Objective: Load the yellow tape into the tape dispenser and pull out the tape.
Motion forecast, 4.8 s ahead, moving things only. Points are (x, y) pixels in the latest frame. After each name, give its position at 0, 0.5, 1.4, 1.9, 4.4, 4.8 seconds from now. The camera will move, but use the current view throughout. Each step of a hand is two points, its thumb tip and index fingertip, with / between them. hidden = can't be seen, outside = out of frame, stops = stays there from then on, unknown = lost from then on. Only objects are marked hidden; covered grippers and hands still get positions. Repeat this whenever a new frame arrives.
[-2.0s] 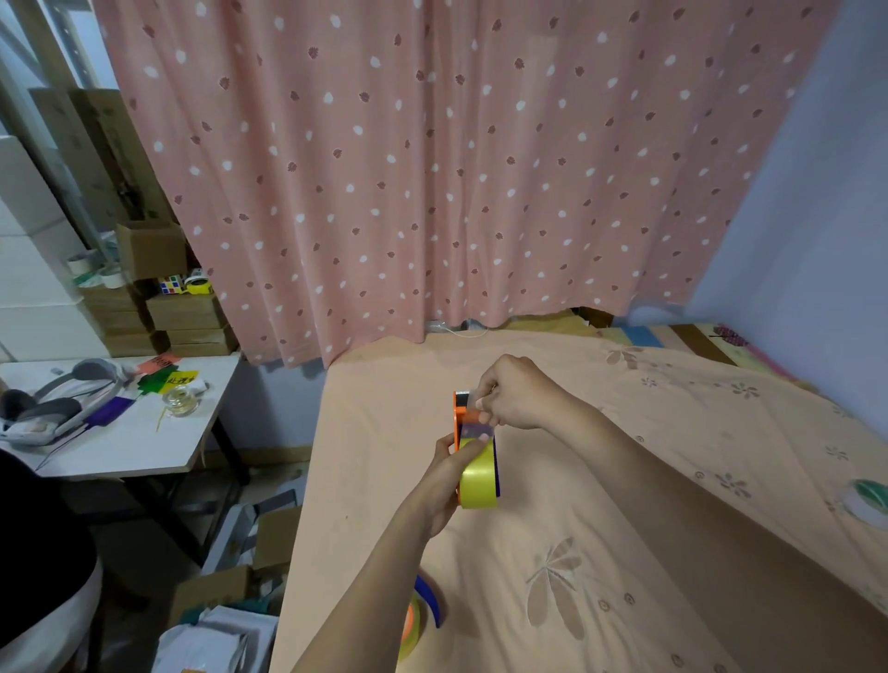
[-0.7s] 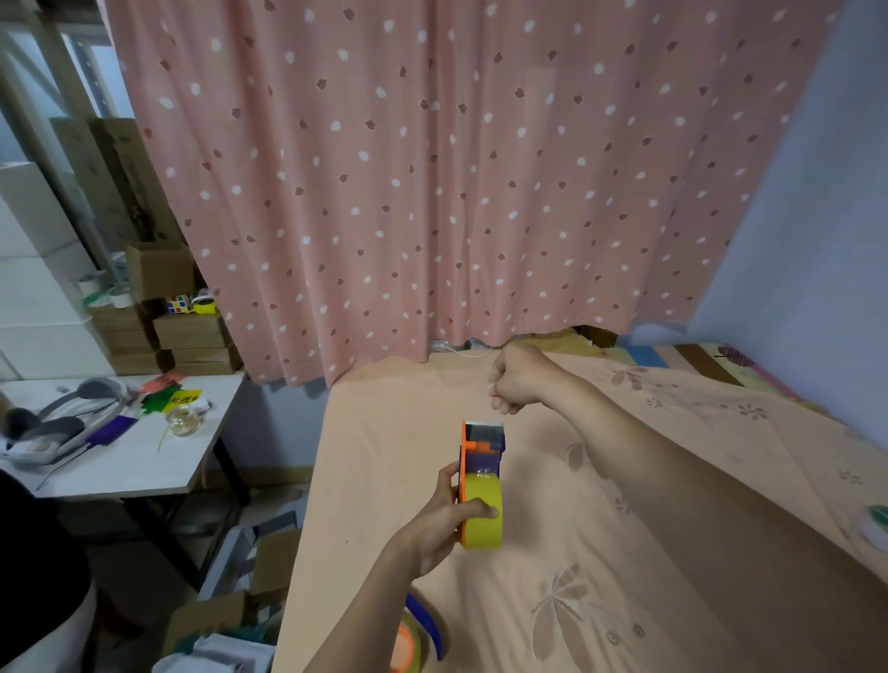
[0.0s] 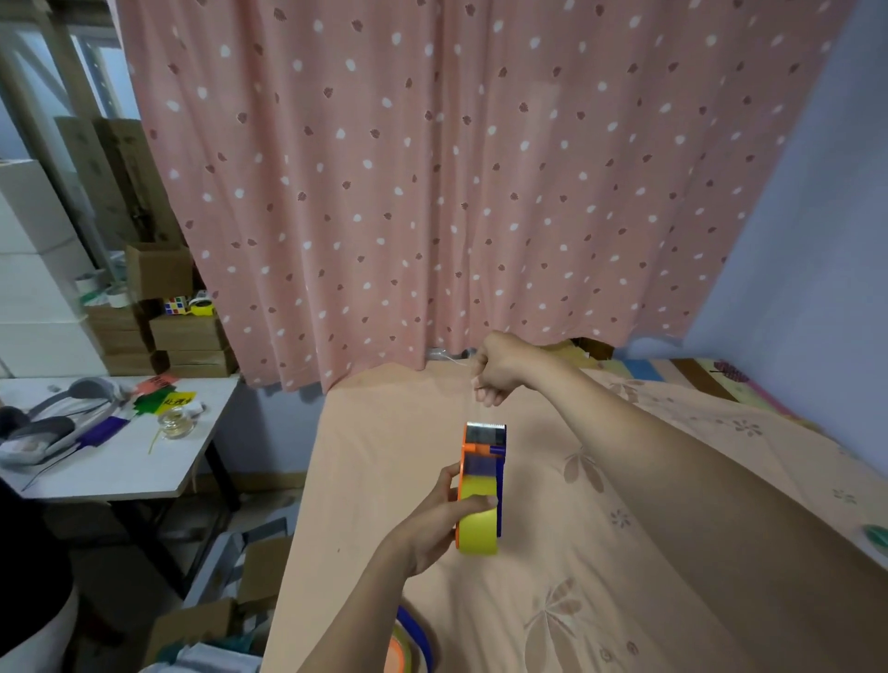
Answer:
orange and blue tape dispenser with yellow tape: (480, 487) (469, 488) (454, 487) (470, 488) (477, 616) (479, 623)
left hand: (499, 509)/(481, 471) (481, 506)/(474, 471) (463, 516)/(459, 469) (473, 510)/(482, 474) (483, 590)/(476, 616) (478, 594)/(476, 616)
right hand: (484, 379)/(476, 386) (500, 383)/(502, 391) (499, 386)/(494, 391) (505, 375)/(493, 380) unknown

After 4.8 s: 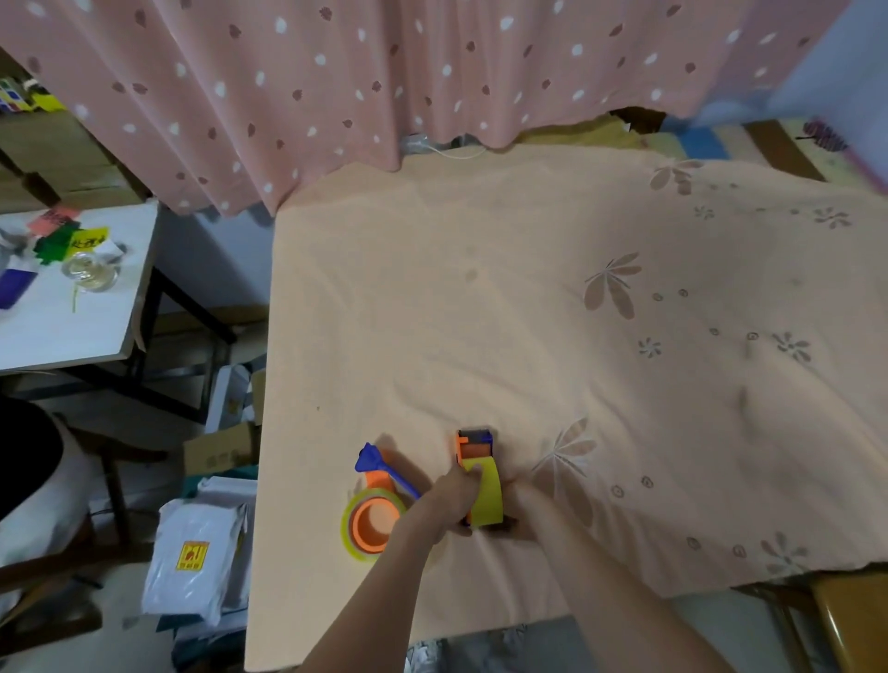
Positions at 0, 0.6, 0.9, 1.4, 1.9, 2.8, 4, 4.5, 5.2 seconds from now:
orange and blue tape dispenser with yellow tape: (376, 506) (376, 506) (376, 506) (377, 509) (373, 504) (391, 417) (429, 399) (438, 392) (458, 413)
left hand: (478, 460)/(477, 473) (477, 475)/(462, 470) (481, 470)/(467, 478) (350, 490)/(356, 504) (351, 541)/(352, 548) (415, 443)/(410, 403) (457, 433)/(428, 369) (470, 390)/(444, 361) (482, 466)/(458, 377)

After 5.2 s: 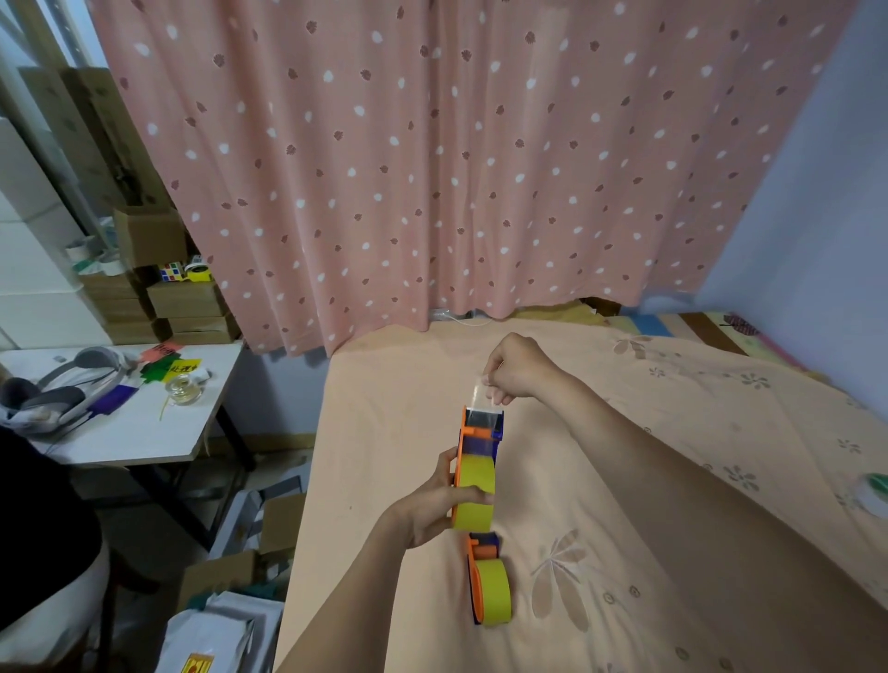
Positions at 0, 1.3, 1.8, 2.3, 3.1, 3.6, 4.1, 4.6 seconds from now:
orange and blue tape dispenser with yellow tape: (477, 469) (469, 455) (463, 444) (448, 468) (422, 563) (424, 574) (421, 563) (422, 576)
left hand: (493, 503)/(476, 455) (463, 469)/(480, 455) (465, 440)/(479, 435) (454, 456)/(463, 460) (427, 548)/(425, 566) (427, 552)/(431, 576) (427, 551)/(421, 559) (426, 557)/(417, 565)
right hand: (492, 379)/(490, 387) (498, 405)/(485, 400) (485, 415)/(468, 417) (454, 462)/(450, 447) (422, 552)/(420, 554) (423, 562)/(426, 559) (419, 514)/(387, 536) (417, 592)/(420, 607)

